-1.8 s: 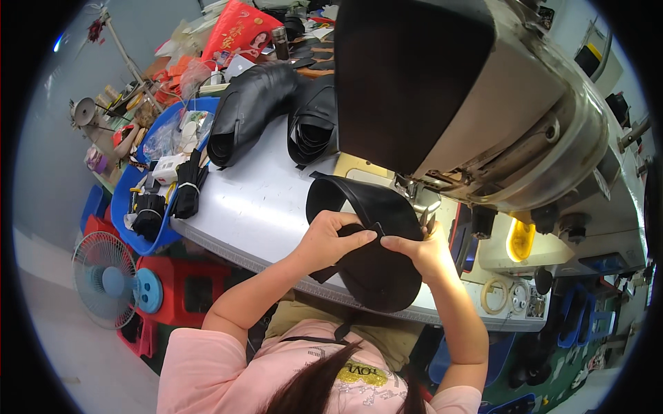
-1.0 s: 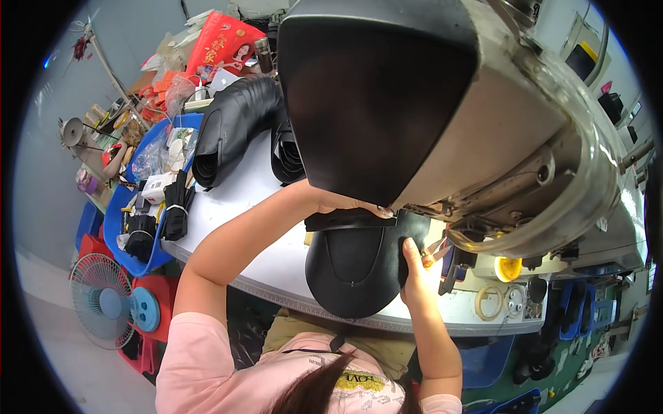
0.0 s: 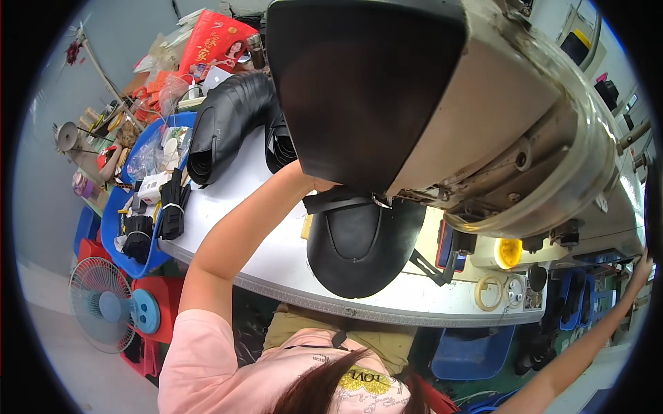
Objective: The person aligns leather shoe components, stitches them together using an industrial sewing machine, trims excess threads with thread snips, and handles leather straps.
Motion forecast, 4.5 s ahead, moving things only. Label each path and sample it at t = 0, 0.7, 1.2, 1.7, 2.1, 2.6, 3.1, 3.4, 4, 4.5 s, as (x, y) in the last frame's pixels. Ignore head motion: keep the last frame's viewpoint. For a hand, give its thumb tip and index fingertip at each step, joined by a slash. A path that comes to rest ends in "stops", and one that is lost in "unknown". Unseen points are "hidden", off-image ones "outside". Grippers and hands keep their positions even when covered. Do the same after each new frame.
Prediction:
black leather shoe upper: (358, 244) (362, 246) (357, 251) (357, 256) (359, 248) (359, 254) (310, 249) (341, 245) (312, 239) (319, 236)
metal thread snips: (541, 260) (614, 273) (617, 274) (621, 276) (623, 277) (547, 296) (345, 291) (420, 282) (397, 281) (378, 279)
left hand: (381, 178)/(388, 156) (388, 182)/(396, 161) (384, 197)/(395, 176) (383, 208)/(395, 185) (377, 204)/(392, 185) (344, 245)/(354, 221) (318, 294)/(328, 270) (291, 255)/(301, 231) (302, 267)/(318, 264) (309, 267)/(319, 258)

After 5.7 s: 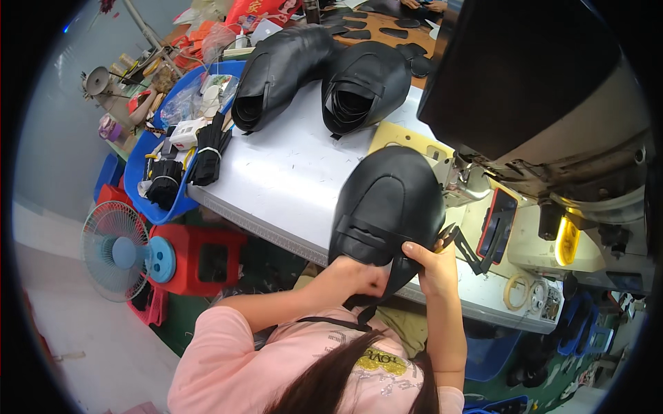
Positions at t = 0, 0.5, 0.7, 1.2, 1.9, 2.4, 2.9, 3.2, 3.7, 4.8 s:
black leather shoe upper: (387, 212) (405, 198) (426, 219) (438, 220) (440, 214) stops
metal thread snips: (445, 238) (457, 222) (475, 240) (494, 221) (496, 224) hidden hidden hidden hidden hidden
left hand: (367, 266)/(373, 256) (394, 237)/(401, 234) (411, 211)/(422, 206) (430, 189)/(444, 185) (435, 180)/(440, 176) (437, 171)/(442, 171) (437, 173)/(441, 170) (437, 174)/(439, 170) (441, 188)/(445, 183) (433, 183)/(438, 179)
right hand: (404, 247)/(413, 222) (415, 232)/(423, 211) (446, 240)/(446, 230) (467, 215)/(465, 219) (474, 216)/(474, 219) unknown

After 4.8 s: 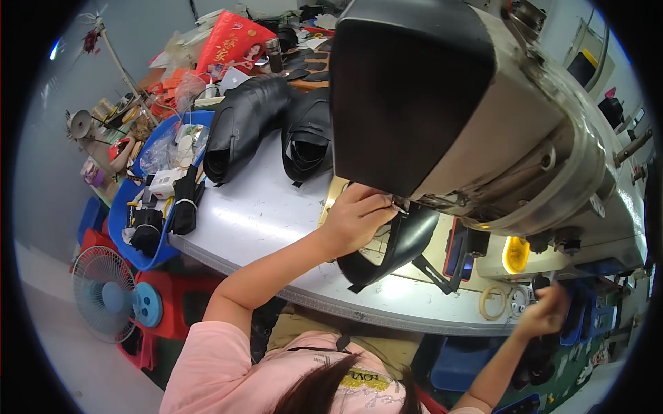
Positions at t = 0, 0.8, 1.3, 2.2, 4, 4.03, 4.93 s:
black leather shoe upper: (402, 243) (257, 254) (310, 116) (313, 138) stops
black leather shoe upper: (231, 132) (231, 132) (231, 132) (234, 160) (378, 261) (377, 261) (366, 267)
metal thread snips: hidden (371, 250) (424, 278) (467, 288) (365, 353) (365, 353) (413, 256)
black slotted leather strap: (459, 265) (459, 265) (459, 265) (459, 265) (370, 300) (369, 300) (336, 294)
left hand: (385, 217)/(388, 213) (293, 231)/(289, 222) (326, 141)/(334, 135) (206, 174)/(214, 160) (365, 272)/(371, 271) (366, 271)/(372, 271) (360, 273)/(362, 260)
right hand: (556, 292)/(552, 285) (361, 249)/(376, 248) (419, 283)/(428, 282) (460, 279)/(463, 283) (375, 331)/(374, 321) (376, 331)/(374, 321) (374, 278)/(379, 254)

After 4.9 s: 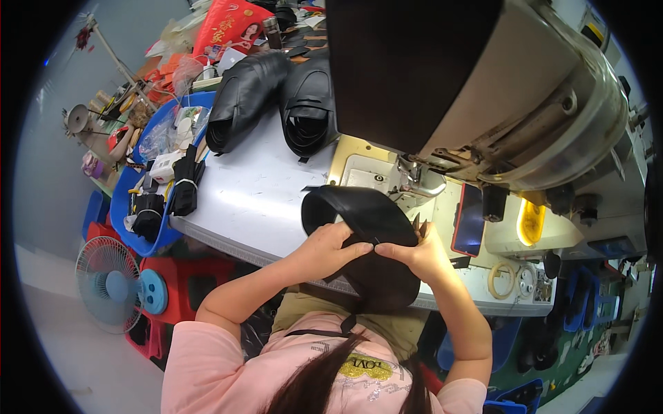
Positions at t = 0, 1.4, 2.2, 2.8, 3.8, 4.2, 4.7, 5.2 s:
black leather shoe upper: (371, 240) (373, 233) hidden hidden (377, 234) (377, 224) (370, 237) (328, 228)
metal thread snips: (420, 228) (451, 226) (574, 260) (617, 274) (626, 276) (630, 277) (559, 286) (370, 272)
black slotted leather strap: (340, 269) hidden hidden hidden (363, 187) (363, 178) (321, 249) (333, 257)
right hand: (379, 252)/(384, 227) (420, 214)/(425, 214) (637, 255)/(638, 253) (608, 275)/(611, 270) (642, 260)/(638, 259) (634, 266)/(632, 263) (439, 254)/(435, 244) (372, 276)/(378, 266)

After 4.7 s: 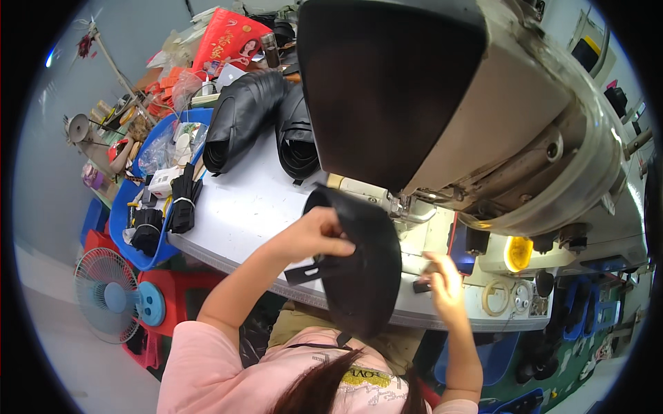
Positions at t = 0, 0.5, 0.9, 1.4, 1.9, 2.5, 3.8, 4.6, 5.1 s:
black leather shoe upper: (360, 261) (318, 253) (348, 265) (341, 265) (311, 229) (326, 232) (393, 245) (398, 237) (398, 233)
metal thread snips: (551, 302) (361, 295) (429, 265) (412, 234) (376, 283) (388, 264) (446, 237) (452, 240) hidden
black slotted leather strap: (313, 272) (325, 280) (334, 285) (324, 291) (308, 270) (318, 274) hidden hidden hidden
left hand: (350, 252)/(362, 230) (323, 297)/(332, 274) (303, 255)/(316, 240) (301, 277)/(325, 273) (279, 257)/(303, 247) (289, 256)/(317, 249) (375, 221)/(384, 207) (386, 211)/(390, 208) (384, 199)/(379, 199)
right hand: (430, 275)/(426, 264) (362, 298)/(369, 288) (409, 267)/(415, 261) (386, 232)/(393, 226) (353, 276)/(355, 277) (352, 278)/(364, 250) (415, 233)/(424, 240) (430, 237)/(432, 239) unknown

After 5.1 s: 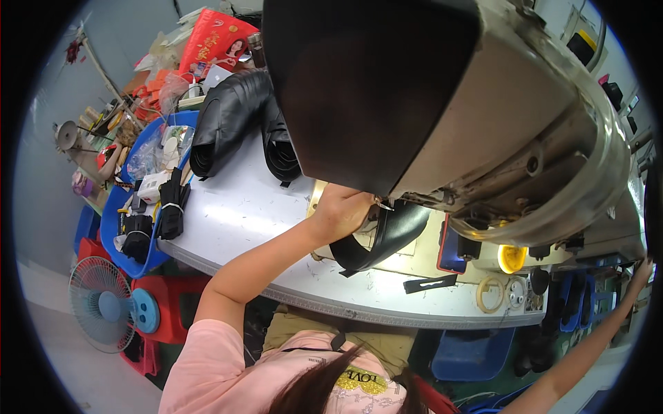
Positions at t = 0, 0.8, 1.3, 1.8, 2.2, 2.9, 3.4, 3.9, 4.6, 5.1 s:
black leather shoe upper: (390, 234) (392, 233) (393, 237) (393, 238) (392, 237) (390, 236) (370, 245) (287, 279) (308, 115) (299, 114)
metal thread snips: hidden hidden hidden hidden hidden (601, 305) (449, 261) (334, 247) (453, 277) (452, 286)
black slotted leather strap: hidden hidden hidden hidden hidden hidden hidden (263, 276) (282, 170) (293, 127)
left hand: (374, 199)/(369, 200) (371, 199)/(373, 200) (378, 213)/(377, 211) (379, 214)/(380, 210) (378, 215)/(380, 211) (377, 211)/(377, 209) (341, 223)/(350, 215) (305, 255)/(307, 236) (304, 133)/(308, 128) (307, 175)/(301, 145)

